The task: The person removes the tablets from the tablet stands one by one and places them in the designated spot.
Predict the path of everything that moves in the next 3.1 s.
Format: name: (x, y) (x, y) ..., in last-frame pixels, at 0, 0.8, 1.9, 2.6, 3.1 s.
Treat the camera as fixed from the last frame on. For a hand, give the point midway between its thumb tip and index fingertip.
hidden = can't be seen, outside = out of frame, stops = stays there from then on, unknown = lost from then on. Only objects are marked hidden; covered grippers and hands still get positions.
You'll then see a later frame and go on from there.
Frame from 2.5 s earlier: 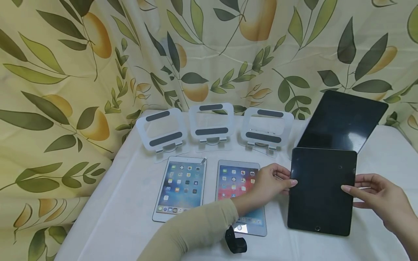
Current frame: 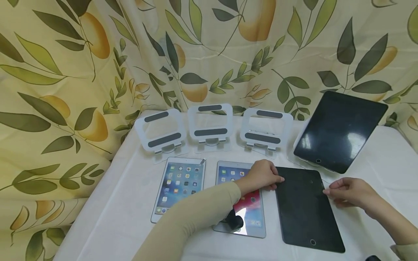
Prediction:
black tablet: (340, 131) (340, 131) (341, 132) (345, 133) (357, 132)
left hand: (288, 179) (303, 141) (316, 131) (315, 132) (325, 131)
right hand: (334, 191) (362, 159) (369, 141) (372, 141) (383, 140)

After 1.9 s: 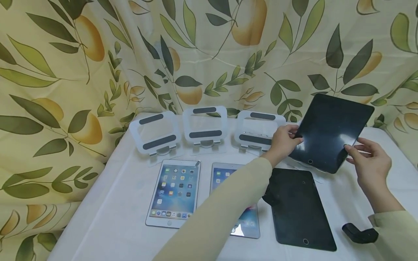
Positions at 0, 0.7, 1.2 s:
black tablet: (331, 133) (334, 134) (345, 133)
right hand: (357, 142) (360, 141) (370, 141)

